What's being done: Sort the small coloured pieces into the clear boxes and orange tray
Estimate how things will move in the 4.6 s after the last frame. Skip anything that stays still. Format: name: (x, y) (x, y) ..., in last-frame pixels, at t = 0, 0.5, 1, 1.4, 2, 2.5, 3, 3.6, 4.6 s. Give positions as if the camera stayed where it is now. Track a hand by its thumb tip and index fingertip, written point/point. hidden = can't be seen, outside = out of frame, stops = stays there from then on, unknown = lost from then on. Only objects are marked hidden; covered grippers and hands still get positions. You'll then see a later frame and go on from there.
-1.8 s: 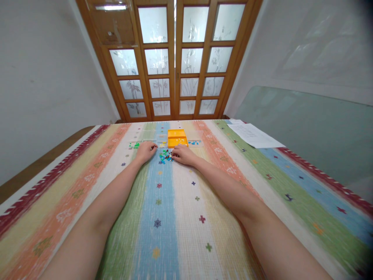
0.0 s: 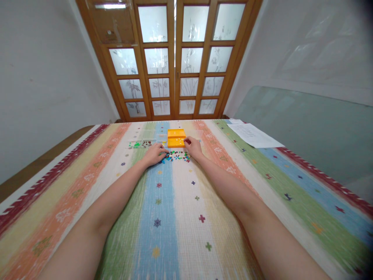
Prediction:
small white piece: hidden hidden hidden hidden hidden (171, 154) (172, 152) (183, 141) (182, 140)
left hand: (166, 154)/(169, 153) (164, 152)/(166, 152) (163, 151)/(165, 153) (164, 151)/(165, 153) (164, 152)/(166, 153) (165, 153)/(167, 154) (165, 152)/(166, 153) (173, 159)/(173, 159) (171, 161)/(172, 162)
right hand: (187, 143)/(184, 142) (178, 149)/(176, 150) (173, 157)/(172, 158) (172, 157)/(169, 157) (175, 153)/(174, 154) (172, 155)/(172, 155) (174, 154)/(173, 154) (185, 144)/(182, 143) (185, 144)/(182, 142)

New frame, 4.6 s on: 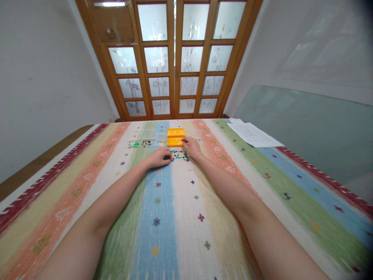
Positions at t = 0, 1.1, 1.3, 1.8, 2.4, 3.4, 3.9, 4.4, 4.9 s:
small dark brown piece: (171, 158) (145, 141) (146, 141) hidden hidden hidden hidden hidden hidden
small dark brown piece: hidden hidden hidden hidden (162, 147) (149, 142) hidden hidden hidden
left hand: (170, 161)/(171, 161) (145, 142)/(145, 142) (146, 142)/(146, 142) (166, 153)/(167, 153) (161, 149)/(162, 149) (148, 141)/(147, 144) (160, 149)/(161, 148) stops
right hand: (185, 144)/(181, 141) (182, 145)/(179, 144) (181, 145)/(178, 145) (180, 146)/(178, 146) stops

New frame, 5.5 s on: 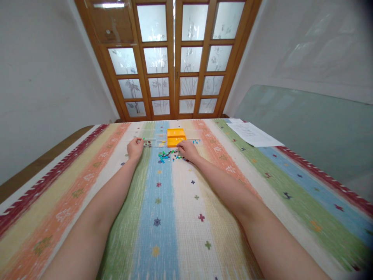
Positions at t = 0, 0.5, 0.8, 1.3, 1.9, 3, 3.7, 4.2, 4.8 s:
small green piece: hidden hidden hidden hidden hidden (169, 152) (141, 138) (131, 141) (132, 141)
left hand: (143, 140)/(142, 141) (141, 140)/(141, 141) (159, 150)/(161, 149) (164, 152)/(165, 151) (170, 156)/(173, 157) (168, 153)/(169, 153) (140, 141)/(141, 138) (130, 143)/(131, 142) (130, 143)/(131, 142)

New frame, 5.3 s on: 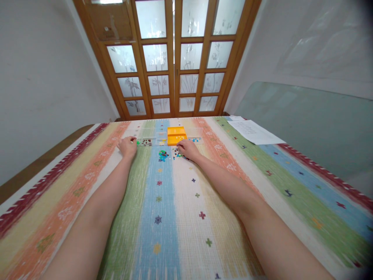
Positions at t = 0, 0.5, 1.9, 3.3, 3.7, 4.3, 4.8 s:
small green piece: hidden hidden (161, 149) (137, 138) (134, 138) hidden hidden
left hand: (135, 141)/(136, 139) (161, 149)/(163, 149) (160, 150)/(161, 151) (137, 139)/(137, 139) (134, 140)/(134, 138) (156, 152)/(157, 151) (160, 150)/(161, 149)

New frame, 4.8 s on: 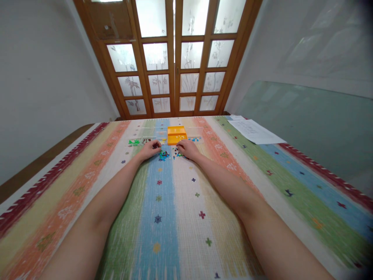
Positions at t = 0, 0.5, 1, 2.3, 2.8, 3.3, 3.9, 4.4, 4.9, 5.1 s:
small green piece: (161, 146) (145, 137) (131, 137) hidden hidden hidden hidden hidden hidden hidden
small blue piece: hidden hidden hidden hidden (176, 153) (176, 148) (196, 135) (193, 137) hidden hidden
left hand: (160, 150)/(161, 148) (144, 139)/(145, 137) (131, 139)/(132, 136) (160, 148)/(162, 149) (161, 150)/(163, 150) (162, 150)/(163, 151) (163, 151)/(165, 151) stops
right hand: (178, 147)/(177, 148) (179, 147)/(177, 148) (178, 147)/(177, 148) (182, 150)/(180, 151) (180, 156)/(177, 156) (179, 149)/(177, 150) (197, 136)/(196, 136) (194, 136)/(193, 137) (191, 137)/(190, 139) (190, 138)/(189, 140)

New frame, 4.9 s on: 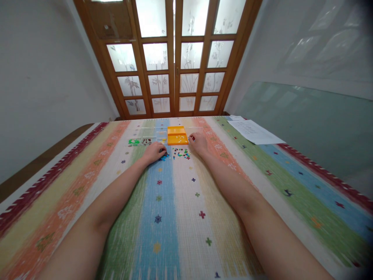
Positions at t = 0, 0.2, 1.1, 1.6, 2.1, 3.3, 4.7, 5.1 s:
small dark brown piece: (167, 151) (166, 151) (144, 140) hidden hidden hidden hidden hidden
small green piece: hidden hidden hidden hidden hidden (161, 149) (133, 138) hidden
left hand: (166, 152)/(166, 154) (165, 151)/(166, 153) (144, 139)/(144, 140) (154, 145)/(155, 145) (160, 153)/(160, 153) (161, 152)/(161, 152) (133, 139)/(132, 138) (142, 139)/(143, 138)

